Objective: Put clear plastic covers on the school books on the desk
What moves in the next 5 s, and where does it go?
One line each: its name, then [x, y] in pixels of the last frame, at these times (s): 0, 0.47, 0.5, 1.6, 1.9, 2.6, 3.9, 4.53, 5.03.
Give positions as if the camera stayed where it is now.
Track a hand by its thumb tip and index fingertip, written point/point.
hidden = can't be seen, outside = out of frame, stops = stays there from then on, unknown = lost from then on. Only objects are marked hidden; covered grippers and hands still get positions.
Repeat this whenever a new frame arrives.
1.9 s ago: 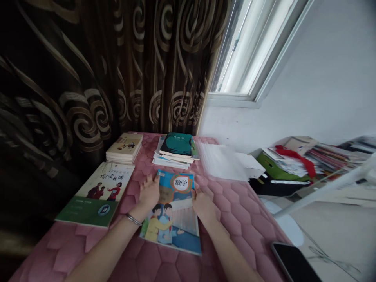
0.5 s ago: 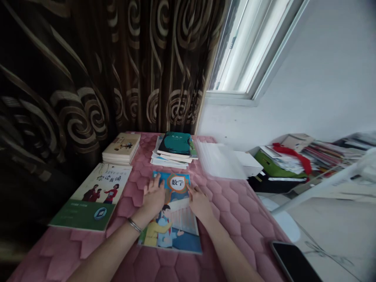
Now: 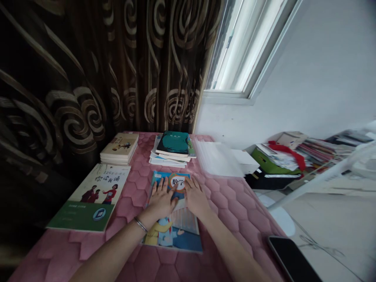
left hand: [176, 199]/[176, 185] [177, 216]/[177, 197] [177, 221]/[179, 201] [170, 246]/[190, 239] [169, 245]/[190, 239] [176, 252]/[191, 233] [179, 255]/[189, 232] [166, 218]/[172, 214] [151, 191]/[157, 191]
right hand: [185, 190]/[181, 181] [176, 185]/[175, 176] [176, 185]/[175, 176] [177, 185]/[175, 176] [179, 191]/[178, 181] [170, 199]/[167, 186] [138, 207]/[135, 192] [188, 198]/[188, 189] [190, 202]/[187, 190]

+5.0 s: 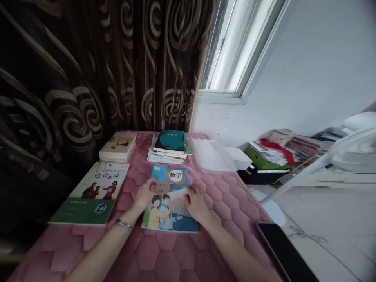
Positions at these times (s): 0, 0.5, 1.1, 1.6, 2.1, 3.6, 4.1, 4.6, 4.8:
blue math textbook: [170, 197] [170, 194] [172, 191] [171, 192] [169, 191] [171, 192] [171, 191] stops
clear plastic book cover: [170, 197] [170, 194] [172, 191] [171, 192] [169, 191] [171, 192] [171, 191] stops
left hand: [150, 187]/[156, 186] [148, 185]/[154, 185] [168, 197]/[173, 188] [162, 204]/[166, 191] [162, 205]/[167, 192] [162, 205]/[167, 192] [162, 201]/[163, 186] [132, 195]/[139, 185] [130, 192]/[138, 184]
right hand: [187, 195]/[184, 185] [188, 182]/[188, 175] [188, 182]/[188, 175] [188, 187]/[185, 178] [178, 207]/[179, 192] [186, 183]/[185, 183] unknown

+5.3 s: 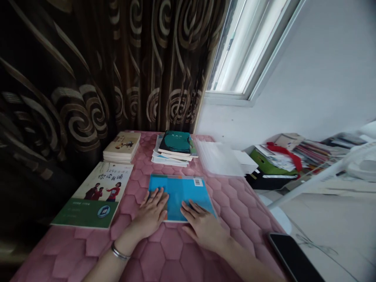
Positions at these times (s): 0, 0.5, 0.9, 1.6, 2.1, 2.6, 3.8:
left hand: [165, 210]/[170, 195] [181, 193]/[182, 184] [164, 184]/[164, 173] [158, 217]/[163, 204] [158, 210]/[163, 204] [168, 225]/[175, 215] [175, 221]/[180, 211]
right hand: [185, 223]/[179, 210] [179, 207]/[180, 193] [178, 207]/[180, 192] [191, 229]/[182, 203] [188, 214]/[182, 209] [188, 208]/[184, 211] [187, 211]/[184, 212]

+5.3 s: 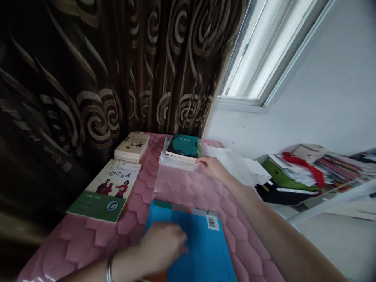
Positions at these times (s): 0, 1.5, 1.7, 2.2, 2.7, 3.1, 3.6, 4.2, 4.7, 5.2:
left hand: [181, 244]/[181, 244] [164, 158]/[162, 156] [162, 156]/[161, 155] [165, 156]/[161, 156] [160, 156]/[161, 155] [195, 234]/[196, 214] [192, 249]/[196, 218] [185, 250]/[187, 220] [161, 281]/[177, 241] [165, 243]/[164, 254]
right hand: [199, 163]/[195, 165] [210, 163]/[210, 166] [211, 163]/[210, 166] [210, 163]/[209, 165] [205, 162]/[204, 163] [204, 164]/[203, 166] [204, 170]/[202, 169] outside/[190, 250] outside/[189, 250] [199, 261]/[194, 257]

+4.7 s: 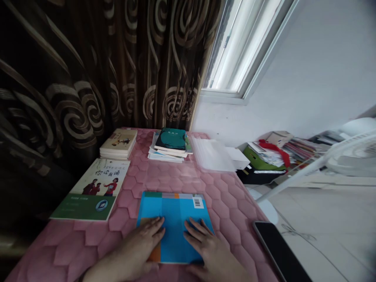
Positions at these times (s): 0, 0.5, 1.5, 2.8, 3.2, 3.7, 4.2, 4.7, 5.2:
blue math textbook: [174, 226] [175, 225] [173, 212] [175, 221] [175, 219] [175, 216] [173, 217] [173, 216] [174, 213]
clear plastic book cover: [173, 177] [173, 177] [173, 177] [172, 175] [172, 173] [173, 172] [170, 178] [169, 171] [172, 166]
left hand: [154, 268]/[168, 230] [156, 234]/[156, 243] [155, 178]/[149, 180] [151, 175]/[149, 168] [154, 179]/[151, 167] [152, 180]/[153, 170] [149, 184]/[148, 178] [148, 180]/[146, 181] [149, 176]/[147, 178]
right hand: [191, 273]/[179, 235] [188, 243]/[184, 241] [191, 172]/[192, 179] [149, 206]/[152, 188] [150, 202]/[151, 187] [150, 198]/[150, 188] [178, 189]/[174, 192] [193, 183]/[190, 181] [198, 179]/[200, 177]

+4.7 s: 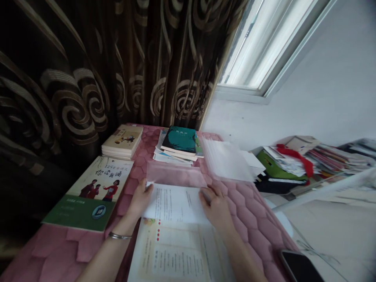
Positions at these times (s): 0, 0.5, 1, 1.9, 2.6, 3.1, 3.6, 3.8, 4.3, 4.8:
blue math textbook: [178, 230] [180, 227] [181, 227] [182, 227] [181, 227] [180, 226] [182, 224] stops
clear plastic book cover: [176, 176] [179, 170] [180, 170] [180, 169] [181, 171] [181, 171] [184, 168] stops
right hand: [203, 193]/[200, 189] [210, 188]/[212, 186] [211, 188]/[213, 188] [215, 188]/[214, 193] unknown

